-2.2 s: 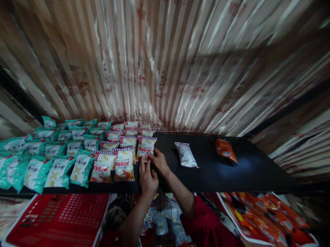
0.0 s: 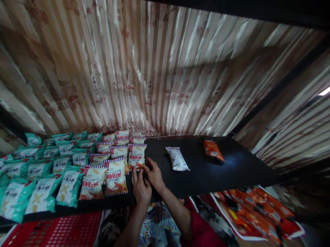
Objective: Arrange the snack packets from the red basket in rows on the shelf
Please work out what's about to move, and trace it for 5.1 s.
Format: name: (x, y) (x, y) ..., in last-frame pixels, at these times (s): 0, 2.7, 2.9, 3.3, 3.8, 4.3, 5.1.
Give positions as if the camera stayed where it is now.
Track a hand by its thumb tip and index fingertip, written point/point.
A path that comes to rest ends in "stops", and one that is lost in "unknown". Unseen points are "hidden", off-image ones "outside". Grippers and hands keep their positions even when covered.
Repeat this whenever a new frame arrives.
cream and orange snack packet with striped edges: hidden (158, 208) (159, 210) (162, 223) (168, 242) outside (168, 230)
left hand: (143, 180)/(143, 170) (152, 218)/(152, 210) (153, 222)/(154, 208) (157, 235)/(153, 215) outside/(163, 233) outside/(167, 242) (168, 234)/(162, 228)
right hand: (146, 167)/(147, 159) (167, 207)/(162, 209) (170, 211)/(165, 213) (174, 222)/(168, 223) (183, 237)/(177, 239) (184, 236)/(175, 233) (185, 246)/(179, 237)

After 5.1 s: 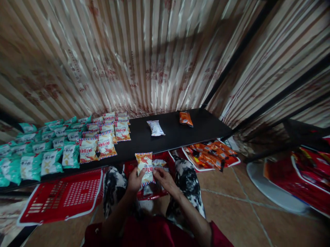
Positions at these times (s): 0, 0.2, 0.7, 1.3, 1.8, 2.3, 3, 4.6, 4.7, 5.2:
cream and orange snack packet with striped edges: (145, 168) (145, 168) (147, 167) (155, 161) (154, 164) (151, 166) (152, 174) (149, 161) (148, 161) (141, 158)
left hand: (145, 169)/(143, 170) (145, 168)/(144, 169) (145, 167)/(145, 167) (151, 169)/(150, 168) (146, 169)/(146, 172) (141, 168)/(143, 170) (144, 166)/(144, 172) (146, 174)/(145, 165) (145, 173)/(144, 165) (138, 171)/(137, 164)
right hand: (154, 172)/(153, 171) (153, 172)/(151, 173) (153, 172)/(151, 173) (154, 169)/(156, 171) (152, 170)/(153, 177) (161, 165)/(159, 166) (155, 174)/(153, 167) (151, 160)/(151, 163) (150, 161)/(149, 163) (142, 163)/(141, 161)

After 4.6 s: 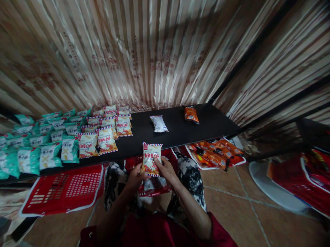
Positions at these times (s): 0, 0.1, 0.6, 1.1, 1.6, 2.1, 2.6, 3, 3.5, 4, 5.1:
cream and orange snack packet with striped edges: (152, 159) (150, 159) (144, 156) (136, 148) (132, 142) (129, 137) (126, 136) stops
left hand: (149, 173)/(148, 163) (147, 172)/(146, 163) (140, 169)/(139, 161) (128, 165)/(127, 158) (128, 163)/(129, 153) (127, 157)/(128, 149) (126, 156)/(126, 147) stops
right hand: (154, 159)/(154, 161) (153, 160)/(152, 161) (145, 162)/(144, 159) (135, 154)/(136, 152) (132, 147)/(133, 145) (130, 142)/(130, 141) (128, 141)/(128, 139) (126, 140)/(126, 139) (128, 139)/(130, 132) (126, 138)/(130, 130) (132, 122)/(132, 122)

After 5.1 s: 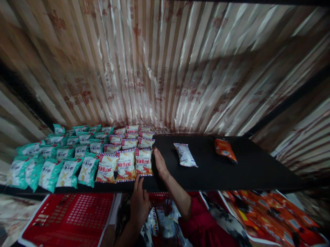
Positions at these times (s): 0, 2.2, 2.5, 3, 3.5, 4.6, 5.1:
cream and orange snack packet with striped edges and white back: hidden hidden hidden hidden (181, 217) (183, 217) (187, 224)
left hand: (143, 191)/(143, 178) (166, 227)/(167, 221) (172, 215)/(172, 209) (180, 200)/(177, 200) (173, 198)/(173, 199) unknown
right hand: (156, 150)/(154, 147) (185, 216)/(180, 211) (186, 225)/(181, 215) (187, 225)/(181, 216) (187, 223)/(181, 217) (196, 221)/(191, 221) (197, 230)/(194, 228)

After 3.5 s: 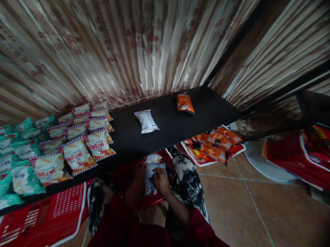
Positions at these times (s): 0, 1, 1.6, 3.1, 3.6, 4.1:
cream and orange snack packet with striped edges and white back: (152, 172) (148, 175) (148, 182) (146, 187) stops
right hand: (156, 174)/(152, 172) (157, 174)/(155, 174) (156, 182)/(156, 180) (158, 180)/(157, 180) (158, 183)/(155, 181) (154, 186)/(154, 183)

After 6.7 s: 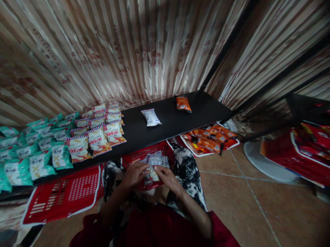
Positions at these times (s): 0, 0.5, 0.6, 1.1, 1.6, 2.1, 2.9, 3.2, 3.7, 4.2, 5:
cream and orange snack packet with striped edges and white back: (151, 175) (152, 175) (151, 174) (151, 169) (150, 167) (148, 167) (143, 166) (141, 165) (140, 167) (140, 172) (143, 174)
left hand: (150, 172)/(153, 167) (150, 168)/(150, 165) (149, 167)/(149, 166) (143, 161)/(143, 156) (147, 165)/(146, 163) (147, 169)/(146, 164) (142, 170)/(140, 163) (142, 175)/(139, 163) (141, 175)/(138, 165) (141, 179)/(138, 169) (145, 182)/(141, 170)
right hand: (154, 169)/(152, 172) (154, 174)/(150, 173) (153, 173)/(150, 175) (156, 166)/(153, 173) (156, 162)/(151, 168) (154, 162)/(148, 166) (144, 169)/(143, 167) (143, 169)/(143, 168) (141, 172)/(139, 169) (142, 178)/(139, 174) (148, 179)/(143, 176)

